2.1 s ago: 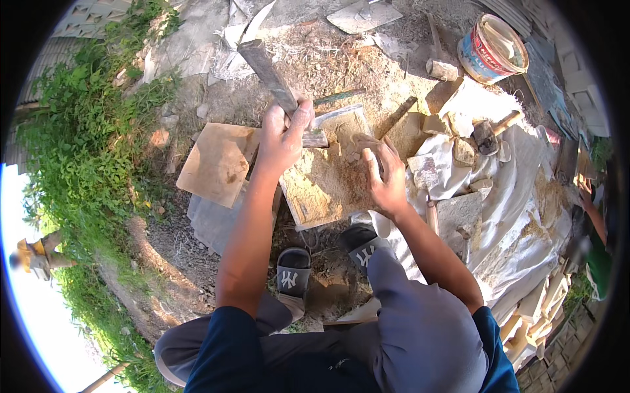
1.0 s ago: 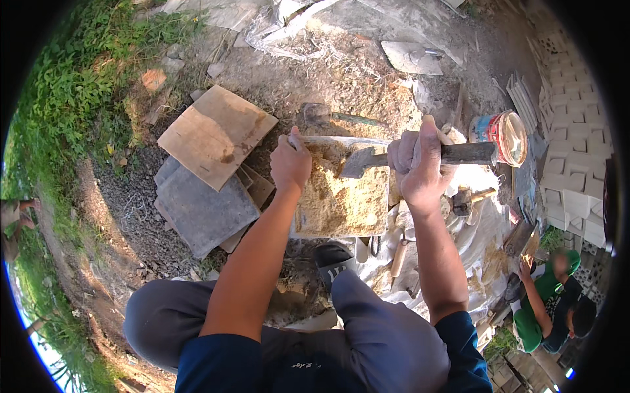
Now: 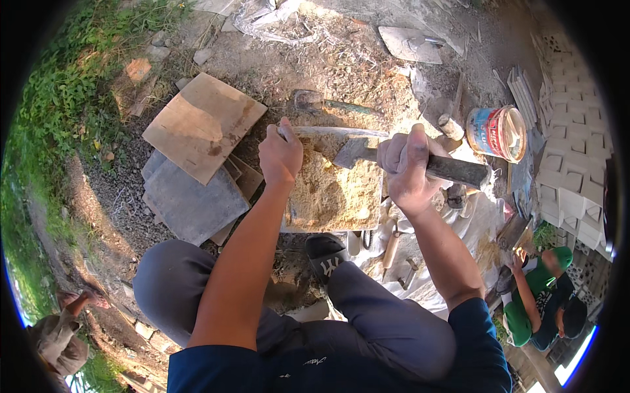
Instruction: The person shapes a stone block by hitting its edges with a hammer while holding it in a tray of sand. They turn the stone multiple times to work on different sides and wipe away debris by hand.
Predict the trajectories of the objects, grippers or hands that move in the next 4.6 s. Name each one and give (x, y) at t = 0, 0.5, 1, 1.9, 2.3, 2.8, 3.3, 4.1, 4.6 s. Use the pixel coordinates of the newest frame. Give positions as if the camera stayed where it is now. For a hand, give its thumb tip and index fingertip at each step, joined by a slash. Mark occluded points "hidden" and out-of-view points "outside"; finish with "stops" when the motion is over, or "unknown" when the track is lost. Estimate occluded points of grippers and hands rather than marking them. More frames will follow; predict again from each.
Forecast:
long flat metal chisel: (413, 163) (412, 166) (408, 164) (467, 158) (430, 152) (431, 155) (430, 155) (423, 157) (407, 182)
right hand: (423, 130)/(408, 164) (407, 137)/(395, 164) (401, 124)/(392, 157) (536, 197)/(469, 154) (470, 169)/(424, 150) (474, 174)/(429, 158) (468, 176)/(421, 157) (449, 175)/(411, 157) (435, 216)/(403, 187)

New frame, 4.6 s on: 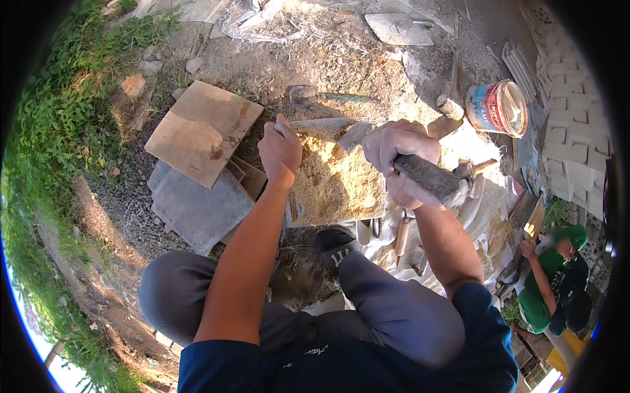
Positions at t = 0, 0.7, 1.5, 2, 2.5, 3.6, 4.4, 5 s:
long flat metal chisel: (402, 160) (399, 149) (442, 146) (437, 136) (452, 137) (457, 142) (441, 137) (447, 114)
right hand: (433, 190)/(401, 167) (412, 142)/(407, 160) (525, 179)/(439, 153) (463, 127)/(435, 133) (477, 114)/(456, 122) (481, 119)/(464, 126) (450, 116)/(433, 122) (465, 114)/(439, 100)

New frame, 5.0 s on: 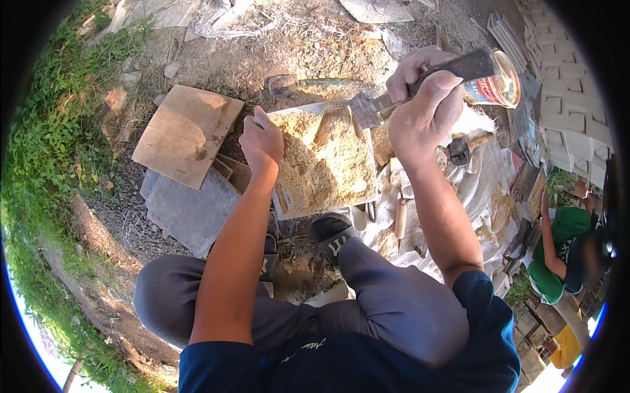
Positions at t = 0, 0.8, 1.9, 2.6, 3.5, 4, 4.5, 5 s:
long flat metal chisel: (421, 86) (421, 93) (398, 108) (394, 103) (411, 95) (423, 114) (391, 110) (399, 85)
right hand: (440, 83)/(412, 73) (499, 114)/(419, 86) (455, 125)/(391, 103) (448, 119)/(386, 104) (475, 112)/(411, 98) (504, 154)/(424, 120) (429, 123)/(384, 111) (430, 82)/(389, 88)

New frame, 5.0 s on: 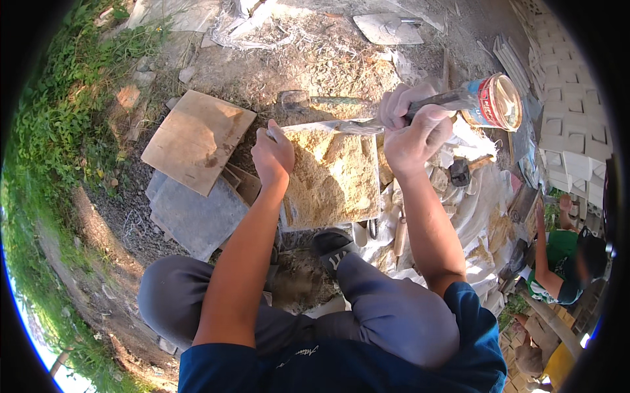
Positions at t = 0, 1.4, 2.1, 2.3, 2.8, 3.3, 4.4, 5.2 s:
long flat metal chisel: (411, 111) (415, 117) (444, 121) (448, 122) (441, 104) (438, 134) (303, 264) (279, 264)
square stone slab caked with sandy mortar: (328, 175) (332, 176) (332, 174) (329, 175) (332, 174) (324, 177) (311, 198) (292, 204)
left hand: (273, 122)/(275, 138) (273, 121)/(275, 140) (272, 121)/(274, 138) (270, 123)/(258, 131) (272, 123)/(267, 133) (257, 149)/(268, 146) (250, 195)/(288, 176) (249, 204)/(283, 182)
right hand: (439, 111)/(400, 113) (432, 113)/(430, 68) (474, 119)/(462, 80) (502, 119)/(475, 77) (489, 105)/(457, 63) (486, 123)/(458, 90) (372, 284)/(330, 239) (349, 308)/(302, 256)

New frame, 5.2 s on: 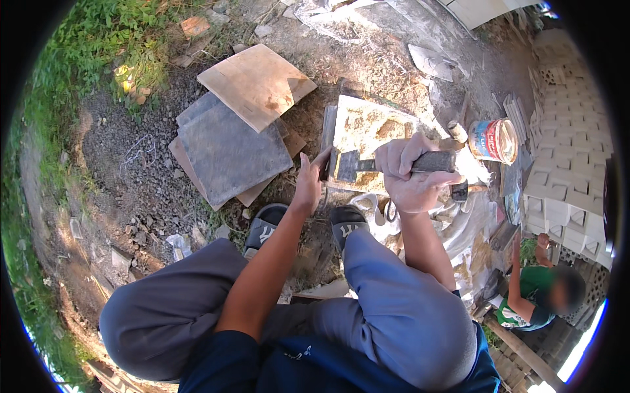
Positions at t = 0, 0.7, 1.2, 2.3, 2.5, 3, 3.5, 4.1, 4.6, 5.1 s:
long flat metal chisel: (394, 164) (384, 165) (324, 176) (391, 156) (380, 166) (391, 158) (389, 169) (381, 171) (371, 160) (355, 160)
square stone slab caked with sandy mortar: (374, 145) (410, 152) (376, 150) (381, 148) (382, 145) (384, 146) (384, 143) (383, 142) (385, 144) (377, 152)
left hand: (304, 152)/(335, 147) (372, 177)/(373, 158) (334, 148)/(335, 180) (370, 182)/(404, 164) (364, 188)/(390, 172) (380, 182)/(399, 163) (388, 191)/(397, 171) (370, 186)/(390, 171) (349, 171)/(384, 164) (331, 177)/(365, 163)
right hand: (466, 183)/(404, 168) (421, 172)/(377, 152) (381, 158)/(389, 144) (392, 161)/(396, 149) (394, 162)/(396, 150) (395, 164)/(396, 153) (397, 161)/(398, 151) (400, 163)/(397, 153) (402, 160)/(406, 149) (395, 135)/(399, 112)

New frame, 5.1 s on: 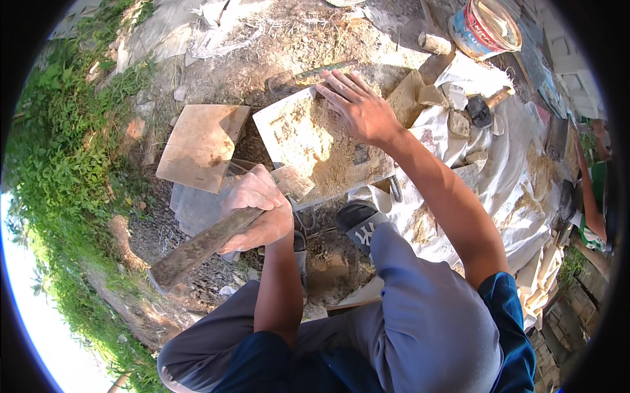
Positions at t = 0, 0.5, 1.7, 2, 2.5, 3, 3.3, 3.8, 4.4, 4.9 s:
long flat metal chisel: (244, 218) (248, 215) (240, 196) (267, 76) (338, 30) (369, 53) (366, 54) (395, 54) (363, 36) (346, 39)
left hand: (217, 260)/(266, 206) (219, 256)/(271, 204) (213, 236)/(266, 184) (266, 100)/(305, 100) (326, 16)/(343, 33) (273, 92)/(268, 104) (270, 90)/(266, 104) (274, 91)/(271, 109) stops
right hand: (337, 109)/(320, 84) (325, 121)/(306, 99) (334, 154)/(316, 114) (330, 121)/(312, 86) (329, 88)/(321, 80) (334, 83)/(328, 79) (333, 81)/(327, 79) (338, 85)/(335, 79) (394, 22)/(360, 41) (362, 26)/(342, 46)

